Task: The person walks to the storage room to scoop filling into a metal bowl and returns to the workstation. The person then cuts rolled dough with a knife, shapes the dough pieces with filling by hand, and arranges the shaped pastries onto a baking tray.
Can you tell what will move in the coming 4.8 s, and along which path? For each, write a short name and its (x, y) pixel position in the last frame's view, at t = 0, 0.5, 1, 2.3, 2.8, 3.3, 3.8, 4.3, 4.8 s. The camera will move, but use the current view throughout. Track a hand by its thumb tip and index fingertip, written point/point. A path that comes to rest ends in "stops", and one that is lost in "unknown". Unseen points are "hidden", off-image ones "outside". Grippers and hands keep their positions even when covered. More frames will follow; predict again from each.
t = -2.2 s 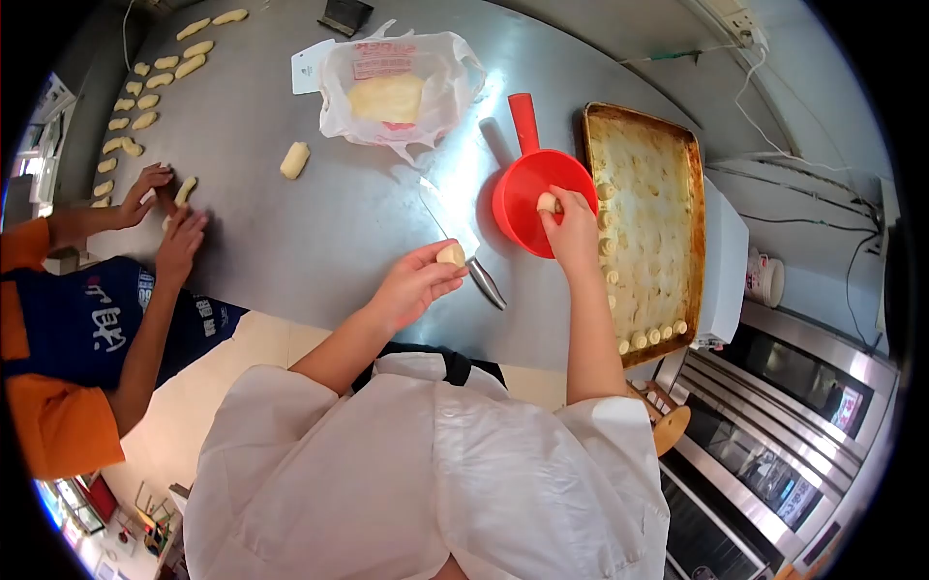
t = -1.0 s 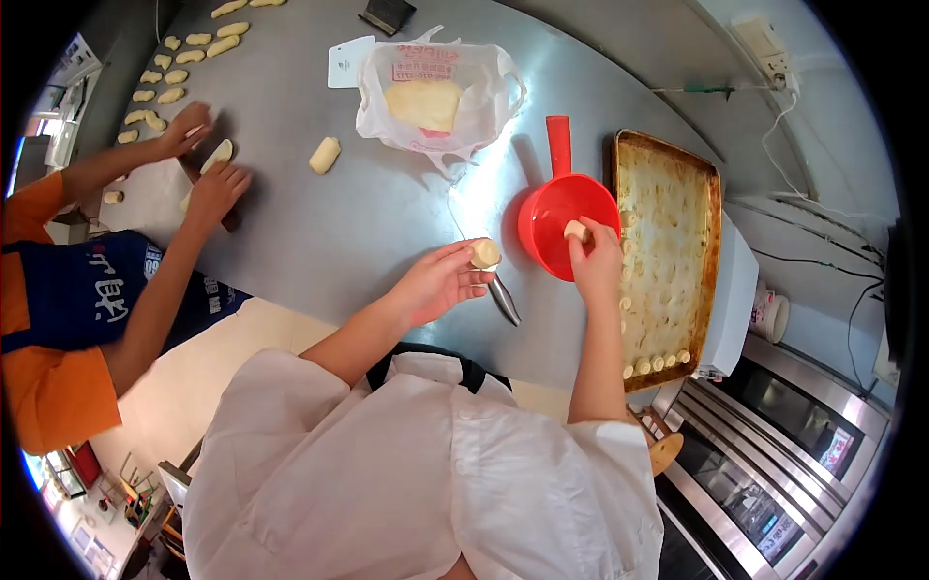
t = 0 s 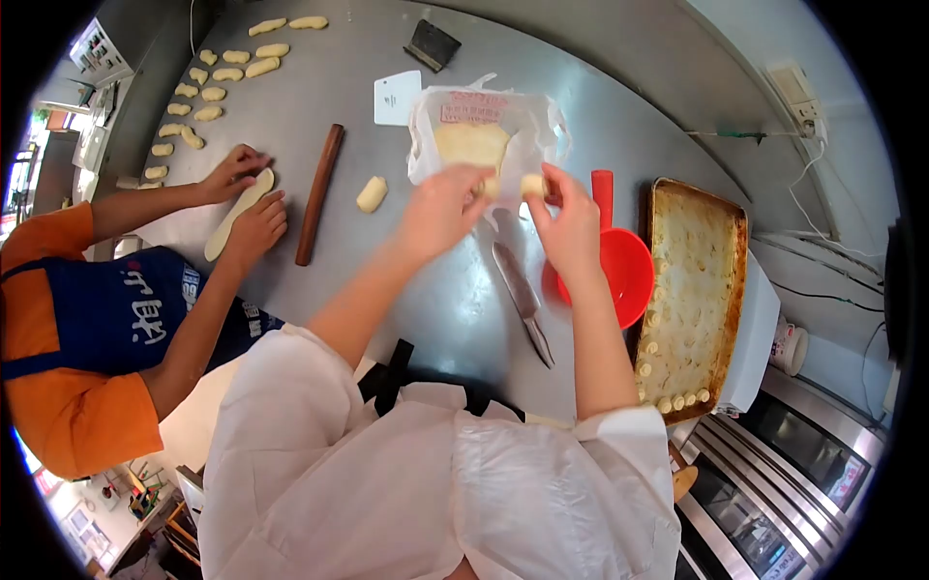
steel kitchen knife: (524, 304) (524, 304) (524, 304) (524, 304) (515, 286) (505, 266) (476, 282) (440, 313) (437, 314)
small round dough piece: (488, 187) (496, 182) (503, 177) hidden (663, 210) stops
small round dough piece: (533, 186) (562, 197) (589, 208) (663, 238) stops
rolled dough piece: (372, 193) (372, 193) (372, 193) (372, 193) (372, 193) (373, 193) (434, 280) (424, 289) (424, 290)
left hand: (486, 200)/(491, 175) (449, 144)/(452, 138) (497, 176)/(503, 165) (662, 215)/(673, 208) (634, 294)/(663, 276) (379, 206)/(362, 184) (431, 298)/(427, 268) (426, 309)/(415, 279) (424, 304)/(417, 285)
right hand: (529, 195)/(542, 166) (493, 125)/(494, 119) (607, 214)/(597, 200) (689, 272)/(704, 262) (606, 353)/(616, 333) (524, 345)/(532, 323) (488, 373)/(494, 355) (454, 357)/(461, 343) (451, 352)/(459, 350)

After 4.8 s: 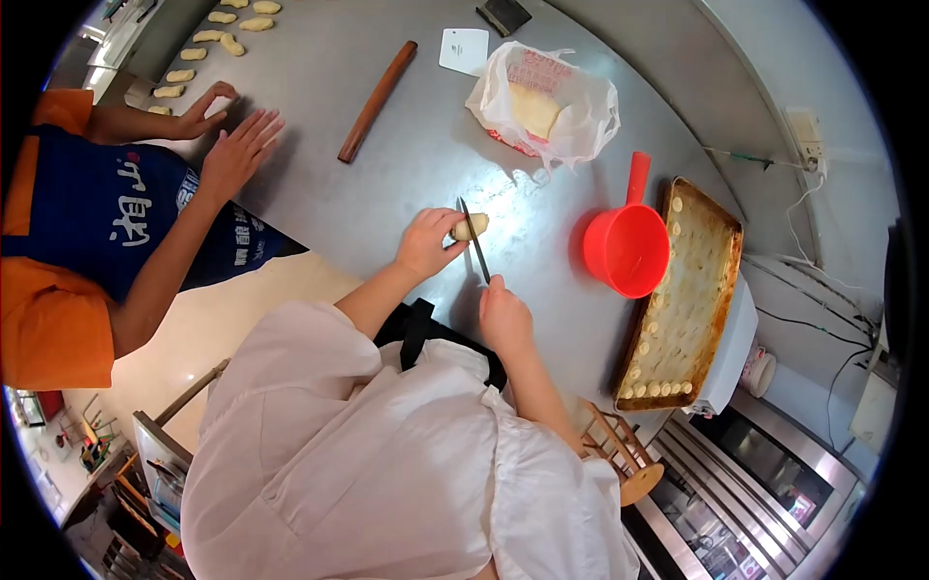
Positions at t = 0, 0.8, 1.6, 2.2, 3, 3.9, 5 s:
steel kitchen knife: (478, 252) (541, 244) (554, 238) stops
rolled dough piece: (464, 228) (461, 229) (459, 236) (532, 277) (542, 279) (561, 286) (558, 142)
small round dough piece: hidden (476, 224) (472, 234) (566, 295) (630, 245) (593, 298) (601, 221)
left hand: (463, 241)/(462, 219) (463, 245)/(457, 219) (458, 247)/(460, 227) (535, 291)/(541, 267) (539, 279)/(541, 266) (556, 282)/(573, 271) (557, 152)/(562, 127)
right hand: (486, 293)/(493, 293) (539, 282)/(560, 262) (479, 245)/(476, 224) (555, 300)/(568, 283) (630, 247)/(632, 243) (592, 312)/(601, 291) (598, 224)/(603, 211)

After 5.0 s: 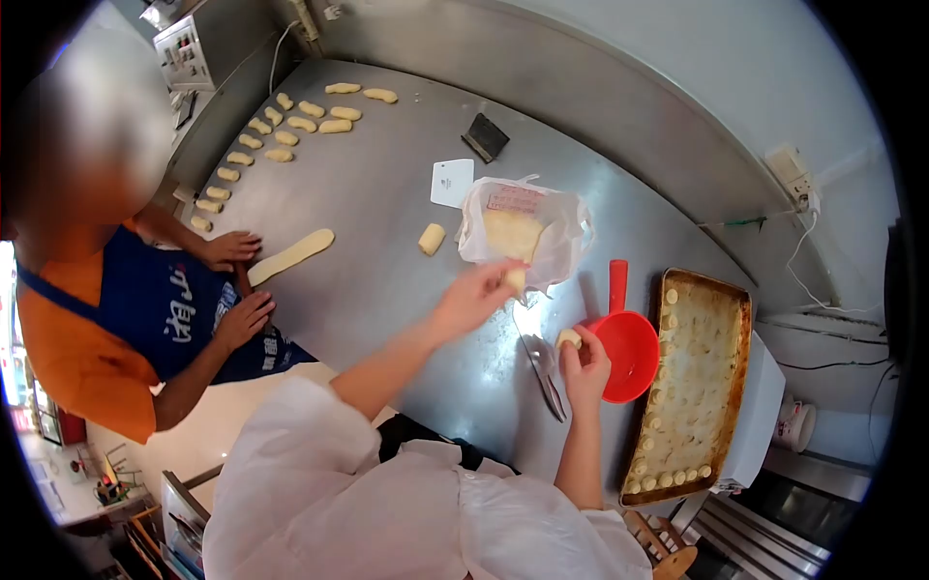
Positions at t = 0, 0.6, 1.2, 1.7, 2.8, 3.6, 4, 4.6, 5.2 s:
steel kitchen knife: (540, 362) (540, 362) (540, 362) (540, 362) (540, 362) (540, 362) (540, 362) (523, 344) (477, 363)
rolled dough piece: (514, 280) (505, 264) (498, 250) (566, 400) (663, 465) (657, 465) stops
small round dough piece: (569, 341) (557, 299) (544, 256) (610, 448) (676, 463) stops
rolled dough piece: (431, 238) (431, 238) (431, 238) (431, 238) (431, 238) (431, 238) (431, 238) (440, 238) (440, 339)
left hand: (511, 291)/(518, 264) (488, 235)/(491, 231) (489, 249)/(498, 237) (564, 394)/(574, 393) (659, 472)/(668, 465) (580, 456)/(585, 437) (451, 327)/(432, 302) (445, 247)/(436, 228) (451, 362)/(436, 318)
right hand: (566, 344)/(573, 330) (524, 217)/(526, 214) (561, 252)/(547, 244) (622, 458)/(610, 445) (675, 466)/(685, 461) (666, 452)/(680, 437) (547, 431)/(553, 412) (530, 424)/(536, 410) (486, 410)/(493, 392)

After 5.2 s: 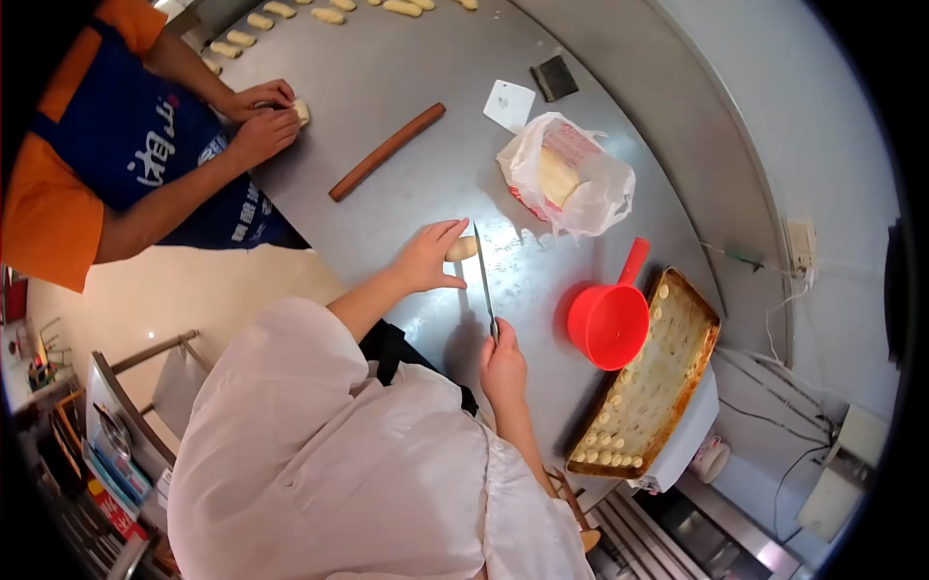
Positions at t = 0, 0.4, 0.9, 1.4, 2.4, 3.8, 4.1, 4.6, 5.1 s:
steel kitchen knife: (486, 287) (471, 271) (464, 269) (485, 274) (523, 271) stops
rolled dough piece: (462, 249) (457, 246) (454, 247) (453, 249) (443, 259) (509, 347) (533, 339) (503, 328) (486, 315)
small round dough piece: hidden hidden hidden (465, 245) (468, 265) (620, 328) (600, 346) (523, 340) (535, 328)
left hand: (464, 277)/(466, 226) (453, 258)/(453, 234) (451, 263)/(452, 237) (447, 265)/(446, 240) (446, 274)/(448, 244) (508, 349)/(514, 336) (529, 339)/(539, 329) (500, 324)/(517, 318) (484, 317)/(500, 303)
right hand: (491, 338)/(501, 321) (473, 319)/(483, 299) (463, 313)/(472, 299) (483, 322)/(494, 304) (466, 279)/(474, 255) (620, 333)/(627, 322) (597, 357)/(610, 341) (516, 354)/(532, 336) (529, 338)/(550, 323)

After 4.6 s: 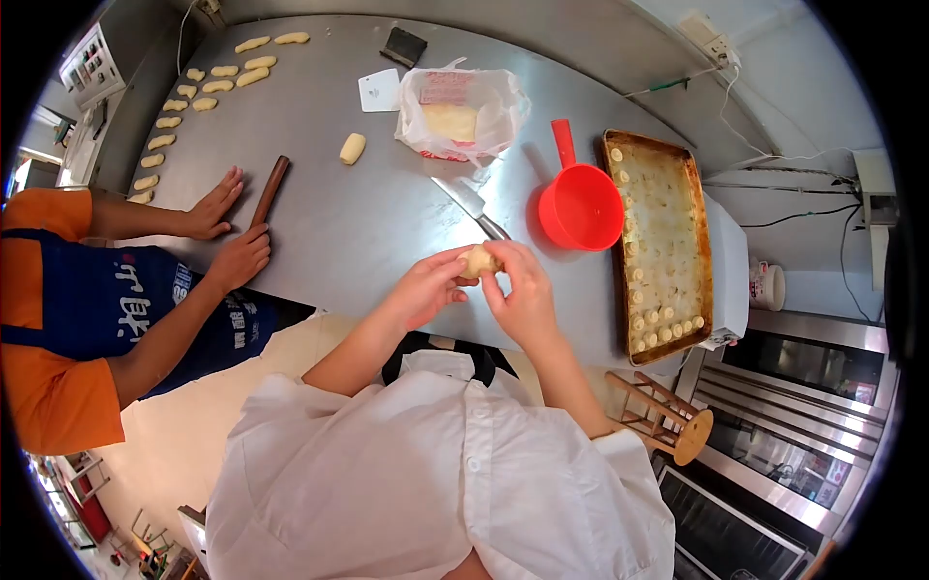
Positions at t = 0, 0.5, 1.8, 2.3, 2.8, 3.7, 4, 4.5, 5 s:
rolled dough piece: (470, 264) (449, 262) (451, 85) hidden hidden (570, 274) (622, 313) (686, 308) (680, 308)
small round dough piece: (485, 260) (490, 244) (519, 171) hidden hidden (627, 302) (679, 335) (698, 307) (698, 306)
left hand: (461, 260)/(478, 249) (445, 264)/(455, 245) (454, 82)/(452, 70) (430, 129)/(427, 124) (439, 122)/(439, 111) (565, 267)/(576, 269) (629, 310)/(625, 307) (687, 314)/(691, 306) (681, 317)/(683, 304)
right hand: (486, 275)/(487, 251) (491, 256)/(499, 232) (519, 181)/(524, 164) (466, 97)/(466, 95) (458, 101)/(459, 99) (638, 309)/(623, 299) (684, 337)/(677, 332) (695, 309)/(699, 303) (692, 307)/(701, 300)

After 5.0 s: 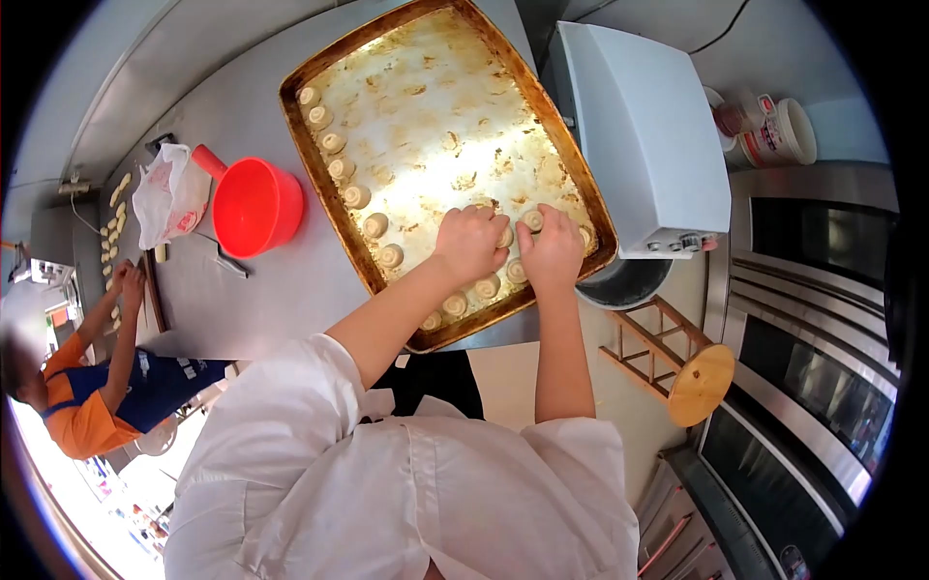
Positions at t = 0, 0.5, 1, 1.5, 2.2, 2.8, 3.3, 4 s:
white plastic bag of yellow topping: (170, 196) (170, 196) (170, 196) (170, 196) (170, 196) (171, 197) (188, 207) (181, 216)
left hand: (498, 253)/(501, 227) (401, 290)/(407, 256) (280, 371)/(272, 351) (281, 383)/(274, 363) (140, 270)/(141, 272) (159, 226)/(162, 216) (156, 236)/(165, 231) (152, 236)/(162, 228)
right hand: (522, 226)/(541, 206) (542, 237)/(554, 212) (522, 231)/(534, 213) (600, 258)/(618, 245) (455, 323)/(473, 308) (202, 317)/(193, 301) (184, 175)/(203, 156) (167, 191)/(175, 184)

